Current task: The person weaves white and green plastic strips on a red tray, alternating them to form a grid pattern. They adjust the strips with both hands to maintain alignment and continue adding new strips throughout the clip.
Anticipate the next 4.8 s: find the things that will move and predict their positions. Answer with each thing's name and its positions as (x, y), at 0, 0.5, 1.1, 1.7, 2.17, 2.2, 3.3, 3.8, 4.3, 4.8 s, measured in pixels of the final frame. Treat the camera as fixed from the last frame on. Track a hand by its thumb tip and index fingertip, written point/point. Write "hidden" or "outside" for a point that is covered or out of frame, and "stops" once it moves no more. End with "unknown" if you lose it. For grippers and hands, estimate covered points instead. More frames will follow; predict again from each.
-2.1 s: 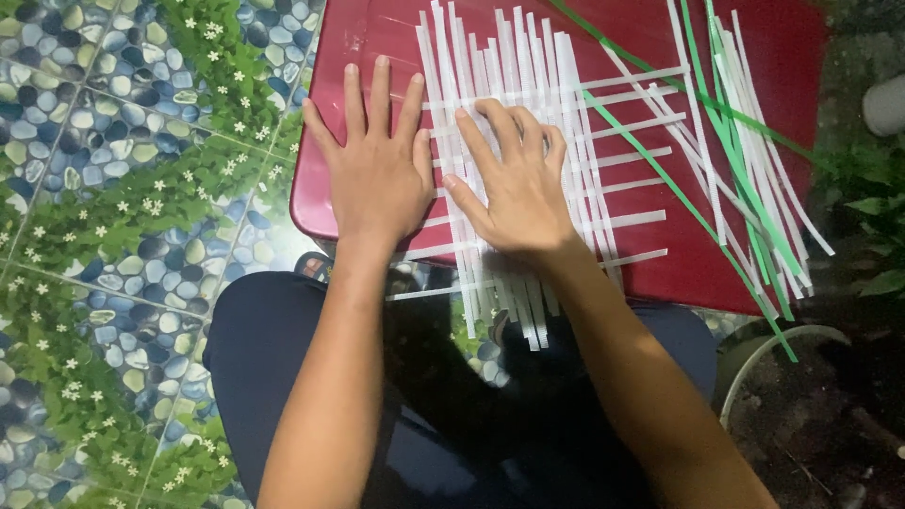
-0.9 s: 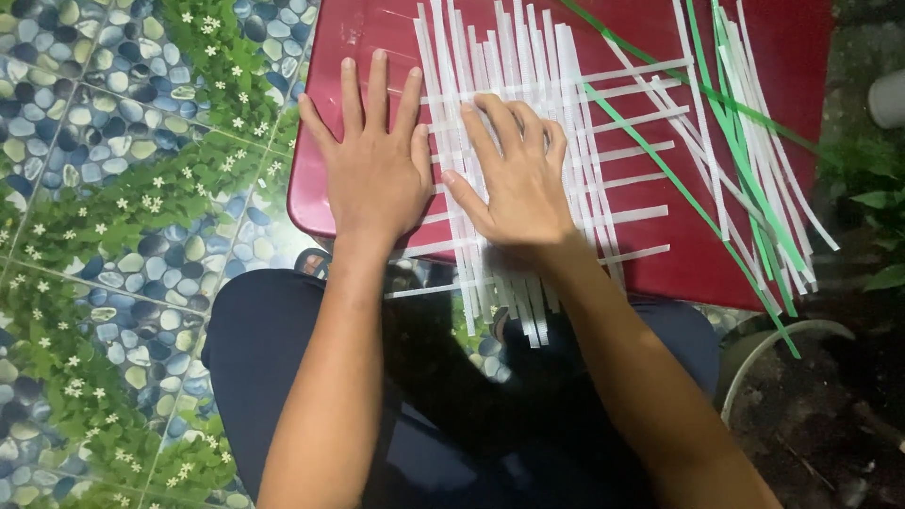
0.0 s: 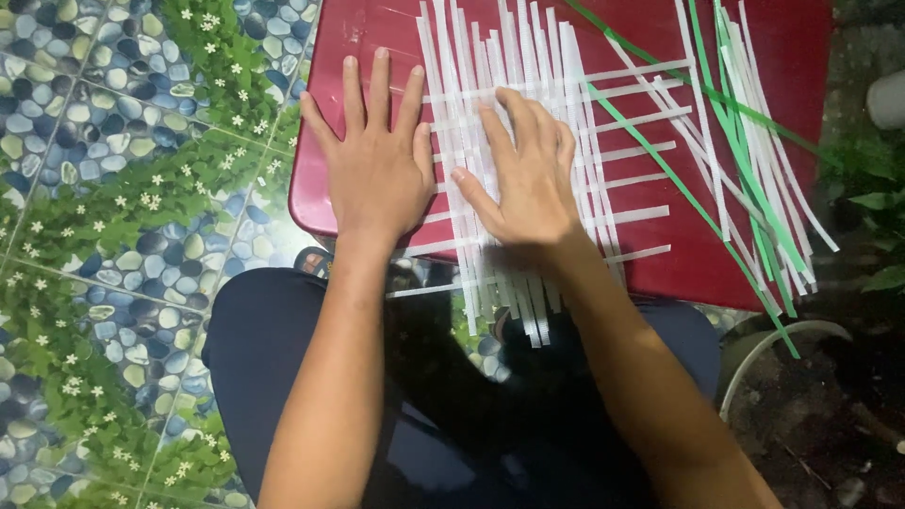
left hand: (424, 126)/(420, 68) (424, 126)/(420, 68) (423, 125)/(418, 68) (423, 125)/(419, 67) (424, 125)/(420, 67) (424, 125)/(420, 67) (428, 127)/(424, 76) (412, 139)/(434, 81) (436, 130)/(427, 132) (436, 136)/(434, 143)
right hand: (456, 170)/(481, 105) (461, 171)/(483, 111) (483, 159)/(507, 108) (491, 162)/(500, 114) (509, 151)/(521, 102) (515, 147)/(526, 99) (554, 133)/(585, 84) (557, 137)/(558, 106) (556, 141)/(548, 96) (559, 141)/(554, 96)

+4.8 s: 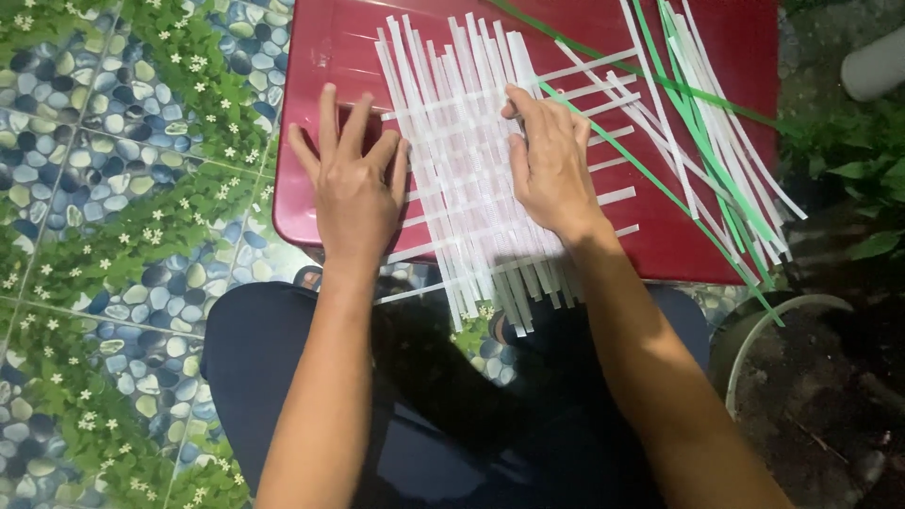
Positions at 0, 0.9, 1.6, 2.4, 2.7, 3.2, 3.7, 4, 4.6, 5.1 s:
woven white strip mat: (477, 178) (477, 178) (477, 178) (477, 178) (477, 178) (477, 180) (467, 150) (478, 139) (462, 130) (460, 134)
long white plastic strip: (509, 86) (509, 86) (509, 86) (509, 86) (509, 86) (508, 78) (502, 47) (512, 42) (499, 46) (499, 54)
left hand: (401, 145)/(400, 151) (511, 216)/(507, 156) (495, 210)/(495, 172) (500, 212)/(503, 165) (505, 211)/(505, 180) (519, 222)/(524, 184) (506, 198)/(502, 151) (504, 194)/(506, 146) (501, 205)/(502, 171) (483, 147)/(474, 97)
right hand: (517, 139)/(507, 98) (523, 155)/(486, 98) (509, 142)/(488, 122) (510, 135)/(491, 114) (527, 134)/(513, 102) (520, 183)/(496, 147) (514, 146)/(492, 122) (517, 147)/(499, 123) (527, 136)/(510, 108) (509, 167)/(514, 124)

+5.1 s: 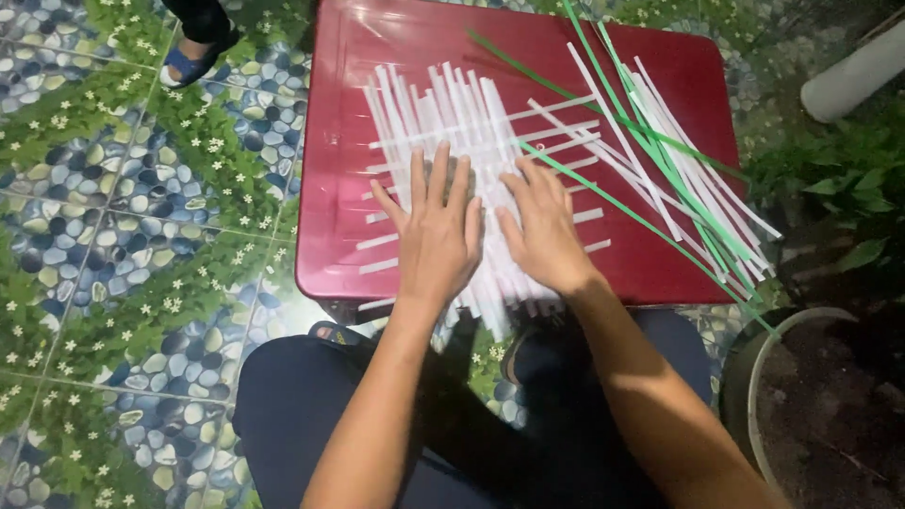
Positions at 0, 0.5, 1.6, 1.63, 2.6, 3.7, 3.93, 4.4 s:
woven white strip mat: (457, 191) (448, 221) stops
long white plastic strip: (484, 123) (478, 143) (478, 143) (478, 143) (482, 152) (487, 147) (485, 144) (482, 130)
left hand: (477, 198)/(466, 158) (483, 214)/(475, 176) (483, 227)/(473, 178) (484, 229)/(473, 180) (501, 196)/(494, 146) (507, 193)/(473, 135) (505, 190)/(492, 144) (507, 188)/(473, 137)
right hand: (501, 213)/(502, 176) (548, 187)/(550, 154) (530, 156)/(520, 133) (530, 156)/(520, 133) (528, 151)/(521, 148) (521, 143)/(512, 138) (520, 131)/(510, 130) (518, 112)/(505, 110)

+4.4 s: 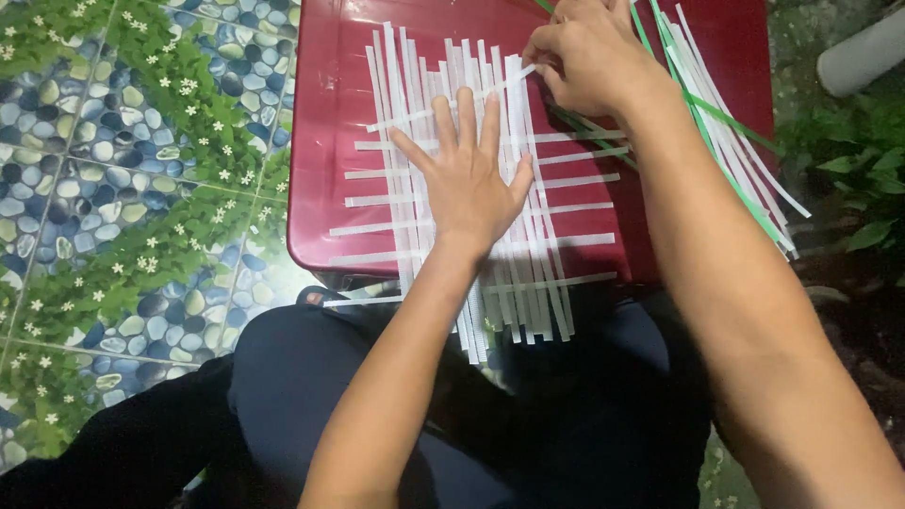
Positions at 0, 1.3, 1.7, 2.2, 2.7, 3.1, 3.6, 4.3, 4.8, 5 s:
long white plastic strip: (506, 82) (503, 69) (500, 76) (499, 77) (500, 77) (501, 77) (503, 77) (498, 80) (485, 86) (485, 86)
right hand: (545, 63)/(529, 60) (520, 69)/(516, 56) (516, 78)/(514, 67) (527, 60)/(528, 68) (533, 68)/(526, 66) (527, 71)/(524, 57) (534, 82)/(521, 53) (541, 83)/(524, 48) (521, 99)/(542, 89) (548, 91)/(535, 95)

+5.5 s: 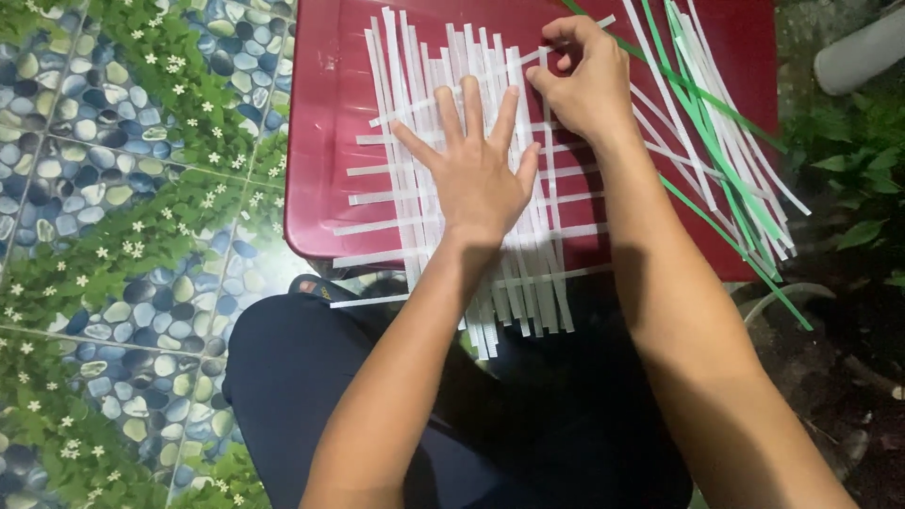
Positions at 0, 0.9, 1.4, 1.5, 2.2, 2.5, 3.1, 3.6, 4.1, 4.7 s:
thin white plastic strip: (552, 187) (556, 190) (571, 190) (584, 188) (587, 185) (587, 187) (628, 159) (639, 162) (639, 159) (666, 162)
green plastic strip: (693, 206) (693, 206) (693, 206) (693, 206) (693, 206) (693, 206) (693, 206) (693, 206) (732, 225) (735, 217)
right hand: (534, 70)/(544, 39) (533, 81)/(578, 49) (545, 80)/(580, 47) (543, 84)/(579, 50) (576, 137)/(577, 117) (589, 157)/(596, 141) (620, 148)/(615, 151) (597, 147)/(604, 134) (600, 142)/(602, 134) (621, 121)/(627, 130)

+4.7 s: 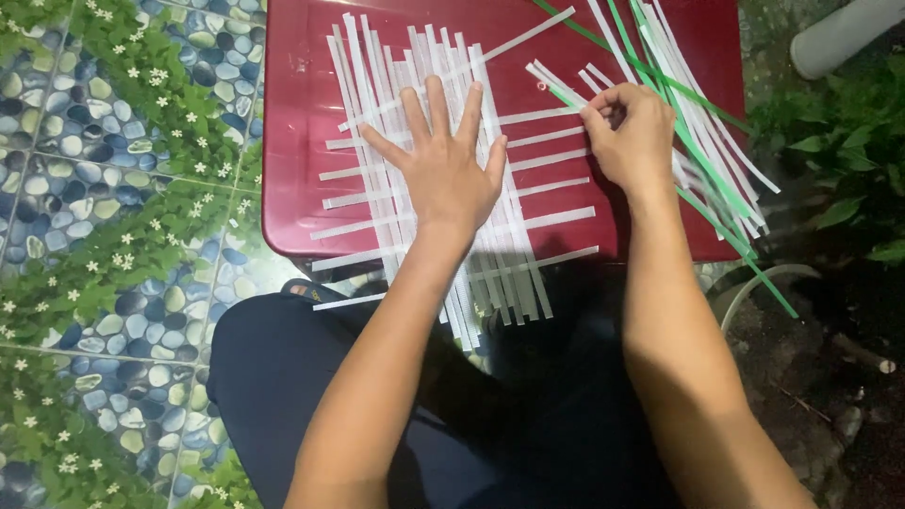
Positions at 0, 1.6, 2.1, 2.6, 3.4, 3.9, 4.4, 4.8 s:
green plastic strip: (679, 188) (558, 124) stops
right hand: (586, 109)/(592, 117) (514, 19)/(518, 8) unknown

